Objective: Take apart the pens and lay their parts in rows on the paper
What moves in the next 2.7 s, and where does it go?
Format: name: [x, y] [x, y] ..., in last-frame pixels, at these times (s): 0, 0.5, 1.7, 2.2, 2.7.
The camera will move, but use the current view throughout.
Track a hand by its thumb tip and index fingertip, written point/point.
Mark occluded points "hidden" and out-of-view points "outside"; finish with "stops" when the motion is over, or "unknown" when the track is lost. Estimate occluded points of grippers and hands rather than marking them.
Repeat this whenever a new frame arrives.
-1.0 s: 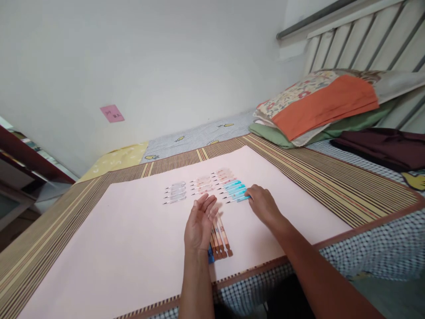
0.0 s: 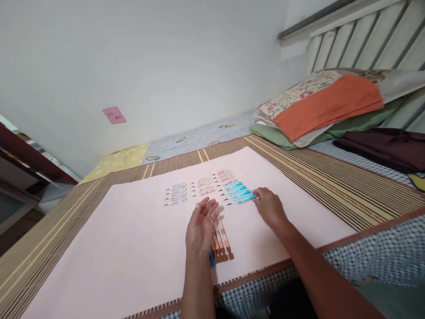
right hand: [255, 198]/[252, 196] [255, 198]/[253, 195] [278, 309]/[279, 307] unknown

